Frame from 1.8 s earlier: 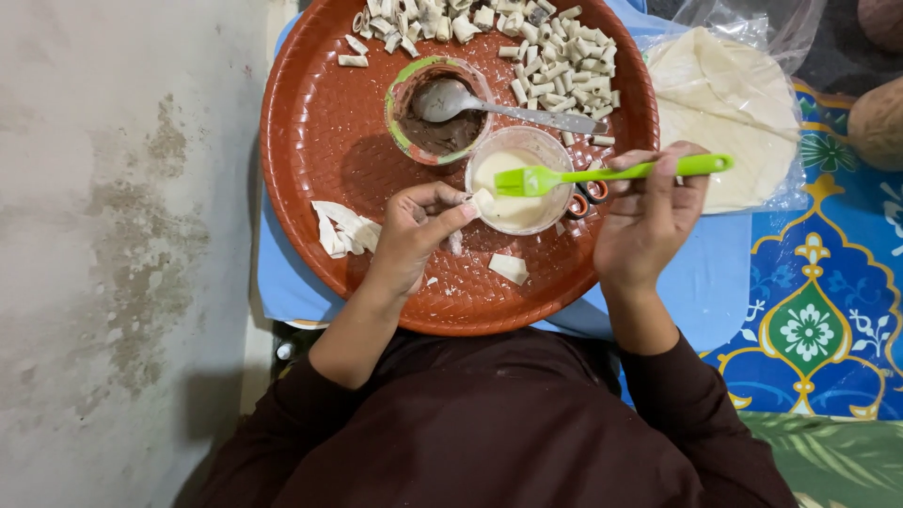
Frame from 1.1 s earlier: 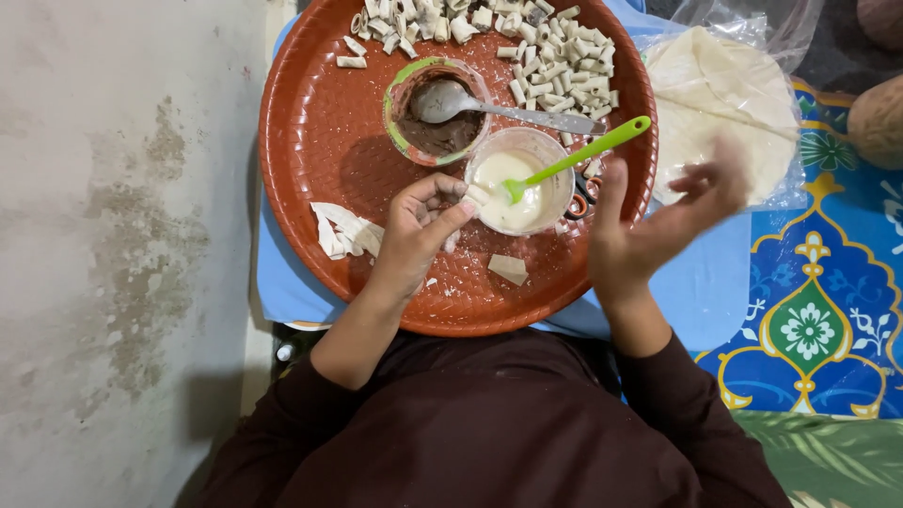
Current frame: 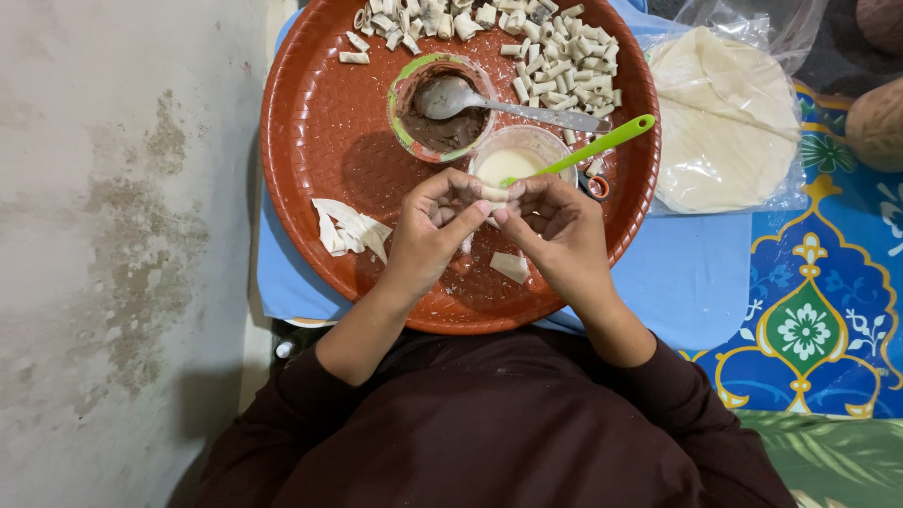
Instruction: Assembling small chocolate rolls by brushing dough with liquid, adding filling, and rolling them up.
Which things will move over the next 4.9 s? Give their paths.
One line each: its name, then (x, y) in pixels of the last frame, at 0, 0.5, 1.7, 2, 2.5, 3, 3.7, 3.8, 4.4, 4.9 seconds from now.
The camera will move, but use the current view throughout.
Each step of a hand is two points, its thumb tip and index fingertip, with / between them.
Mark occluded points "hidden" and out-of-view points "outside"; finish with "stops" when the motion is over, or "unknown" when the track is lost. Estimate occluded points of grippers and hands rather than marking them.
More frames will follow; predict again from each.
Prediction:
small piece of dough wrapper: (494, 195) (498, 199) (499, 201) (501, 200) (506, 198) (516, 178) (491, 215) (490, 217) (499, 216) (501, 219)
left hand: (486, 205)/(485, 196) (492, 217)/(489, 205) (489, 209)/(488, 202) (491, 209)/(490, 203) (477, 199)/(474, 177) (453, 189)/(454, 176) (502, 225)/(508, 208) (507, 229)/(510, 212) (500, 231)/(495, 223) (499, 229)/(496, 222)
right hand: (494, 212)/(506, 198) (502, 213)/(510, 200) (499, 212)/(506, 199) (505, 208)/(518, 192) (516, 201)/(541, 168) (523, 181)/(550, 148) (507, 219)/(501, 184) (510, 219)/(505, 184) (548, 203)/(499, 207) (545, 203)/(499, 216)

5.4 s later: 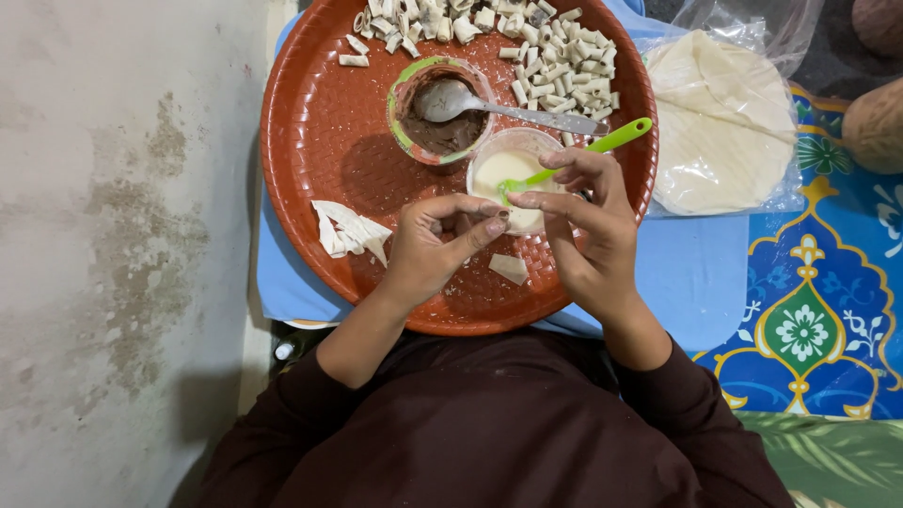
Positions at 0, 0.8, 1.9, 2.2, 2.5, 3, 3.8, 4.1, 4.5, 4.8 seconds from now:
small piece of dough wrapper: (502, 216) (500, 212) (503, 213) (503, 216) (505, 216) (503, 216) (503, 216) (503, 215) (519, 202) (602, 144)
left hand: (500, 225)/(497, 215) (497, 219)/(496, 210) (498, 225)/(495, 213) (499, 228)/(492, 196) (495, 222)/(489, 198) (494, 222)/(488, 198) (493, 222)/(489, 198) (492, 220)/(489, 198) (488, 212)/(487, 197) (492, 218)/(486, 209)
right hand: (550, 195)/(514, 197) (539, 205)/(531, 179) (508, 222)/(554, 153) (513, 218)/(558, 152) (513, 218)/(560, 151) (509, 222)/(556, 154) (507, 221)/(557, 150) (508, 220)/(558, 149) (525, 204)/(585, 138) (607, 160)/(701, 98)

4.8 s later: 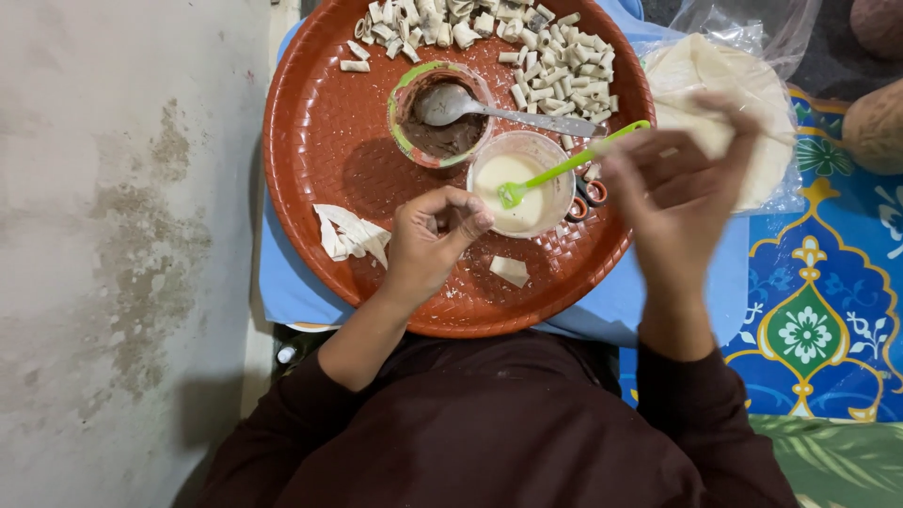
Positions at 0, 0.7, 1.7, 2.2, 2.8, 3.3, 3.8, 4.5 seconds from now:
metal spoon: (502, 113) (502, 113) (502, 113) (502, 113) (502, 113) (501, 111) (518, 85) (525, 82)
small piece of dough wrapper: (509, 271) (509, 271) (505, 271) (522, 249) (518, 225) (494, 215) (479, 194) (477, 191)
left hand: (491, 222)/(485, 213) (476, 205)/(478, 234) (486, 203)/(491, 189) (514, 244)/(536, 225) (508, 244)/(508, 216) (496, 228)/(500, 202) (485, 215)/(484, 182) (484, 212)/(481, 175)
right hand: (604, 164)/(697, 102) (619, 86)/(636, 15) (528, 278)/(528, 267) (548, 254)/(545, 244) (551, 197)/(554, 177) (552, 149)/(552, 113) (494, 95)/(506, 94) (532, 60)/(531, 70)

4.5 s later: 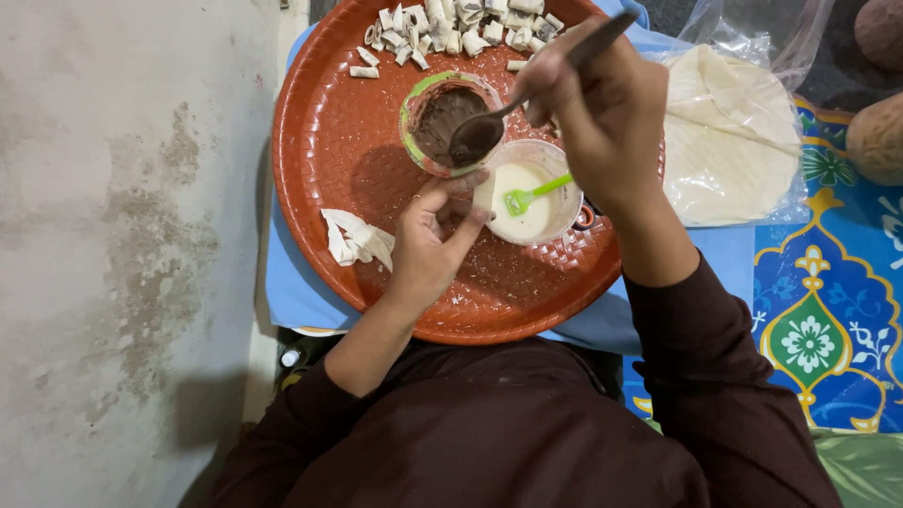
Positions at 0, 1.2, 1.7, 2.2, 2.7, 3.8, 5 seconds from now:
metal spoon: (533, 87) (617, 199) (608, 205) (601, 211) (601, 218) (517, 99) (521, 96)
small piece of dough wrapper: (484, 195) (499, 202) (501, 208) (502, 208) (500, 207) (505, 207) (513, 209)
left hand: (490, 215)/(487, 178) (489, 222)/(496, 190) (490, 223)/(497, 193) (489, 225)/(497, 189) stops
right hand: (541, 65)/(540, 75) (698, 186)/(669, 195) (688, 195)/(666, 204) (680, 201)/(662, 209) (679, 210)/(661, 215) (549, 98)/(558, 74) (530, 215)/(529, 219)

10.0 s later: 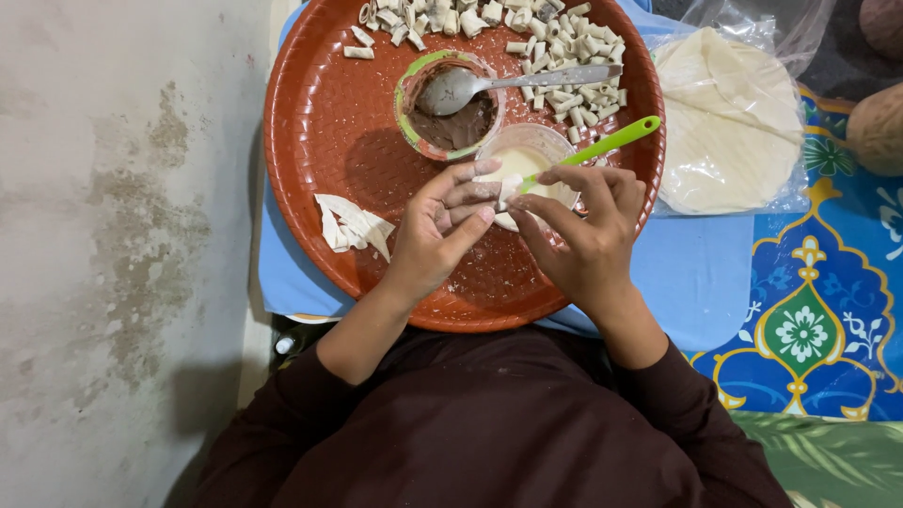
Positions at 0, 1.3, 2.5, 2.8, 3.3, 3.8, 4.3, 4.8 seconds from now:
green silicone brush: (586, 154) (586, 154) (571, 165) (603, 165) (591, 173) (578, 178) (589, 172) (584, 164)
small piece of dough wrapper: (508, 193) (490, 218) (478, 209) stops
left hand: (493, 215)/(498, 171) (507, 241)/(489, 162) (478, 207)/(463, 166) (466, 209)/(457, 170) (465, 205)/(455, 160) (466, 208)/(459, 167) (459, 216)/(451, 177) (471, 214)/(461, 173)
right hand: (517, 198)/(518, 202) (513, 230)/(500, 211) (586, 149)/(577, 141) (659, 149)/(652, 141) (651, 146)/(644, 143) (626, 147)/(620, 146) (643, 147)/(636, 143) (596, 145)/(649, 113)

